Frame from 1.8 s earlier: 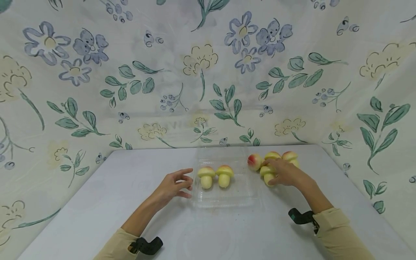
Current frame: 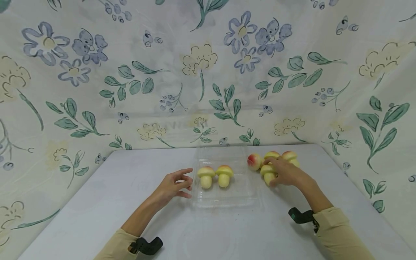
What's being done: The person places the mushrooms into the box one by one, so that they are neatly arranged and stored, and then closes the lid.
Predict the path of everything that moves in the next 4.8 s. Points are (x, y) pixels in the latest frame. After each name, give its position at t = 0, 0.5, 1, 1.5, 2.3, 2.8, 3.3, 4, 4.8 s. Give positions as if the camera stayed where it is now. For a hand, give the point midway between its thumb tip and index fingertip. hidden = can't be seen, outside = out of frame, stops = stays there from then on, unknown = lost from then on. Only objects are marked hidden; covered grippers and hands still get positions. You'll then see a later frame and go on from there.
yellow toy mushroom with pink cap: (268, 173) (269, 172) (269, 170) (267, 168) (265, 166) (263, 164) (257, 163) (252, 167) (241, 168)
right hand: (255, 173) (256, 171) (257, 169) (255, 167) (253, 166) (252, 164) (245, 163) (239, 167) (228, 168)

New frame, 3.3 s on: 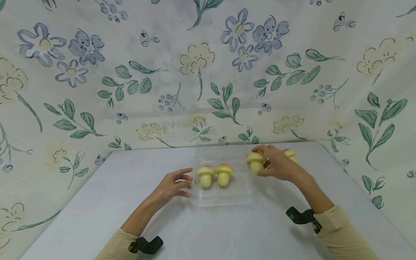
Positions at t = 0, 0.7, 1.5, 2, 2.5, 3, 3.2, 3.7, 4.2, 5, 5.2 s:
yellow toy mushroom with pink cap: (256, 162) (250, 165) (240, 167) (238, 168) (238, 171) stops
right hand: (244, 162) (238, 165) (227, 167) (226, 166) (227, 166) (227, 166) (229, 166) (239, 162) (250, 161) (260, 157) (262, 156)

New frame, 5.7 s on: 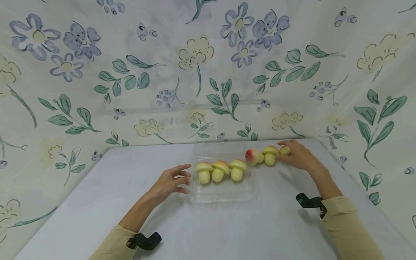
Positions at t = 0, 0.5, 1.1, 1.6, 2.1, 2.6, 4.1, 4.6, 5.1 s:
right hand: (265, 150) (269, 150) (272, 154) (276, 155) (277, 155) (277, 155) (274, 150) (272, 148) (270, 147)

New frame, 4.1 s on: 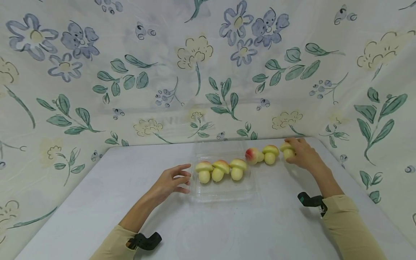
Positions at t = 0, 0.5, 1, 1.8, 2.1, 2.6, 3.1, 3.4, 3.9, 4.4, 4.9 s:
yellow toy mushroom with pink cap: (287, 151) (286, 150) (283, 147) (279, 146) (277, 146) (271, 148) (265, 151) (262, 152) (259, 153) (255, 155) (251, 156)
right hand: (274, 149) (272, 147) (270, 146) (266, 145) (264, 145) (258, 147) (252, 151) (250, 152) (246, 153) (243, 154) (238, 155)

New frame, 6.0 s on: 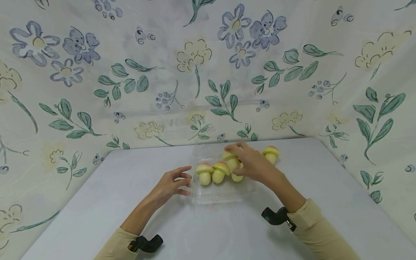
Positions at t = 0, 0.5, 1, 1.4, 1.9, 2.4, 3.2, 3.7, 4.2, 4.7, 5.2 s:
yellow toy mushroom with pink cap: (231, 160) (222, 166) (213, 173) (207, 180) (201, 184) (203, 188) stops
right hand: (218, 160) (209, 166) (201, 172) (194, 176) (191, 181) (194, 183) (200, 175) (212, 165) (227, 158) (233, 156) (238, 155)

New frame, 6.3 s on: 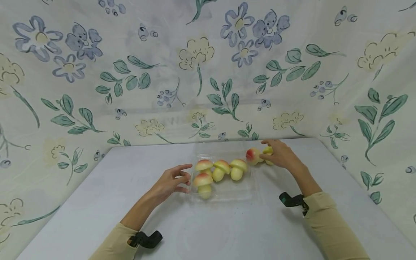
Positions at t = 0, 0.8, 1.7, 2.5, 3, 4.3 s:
right hand: (250, 149) (254, 148) (258, 153) (259, 154) (259, 154) (256, 149)

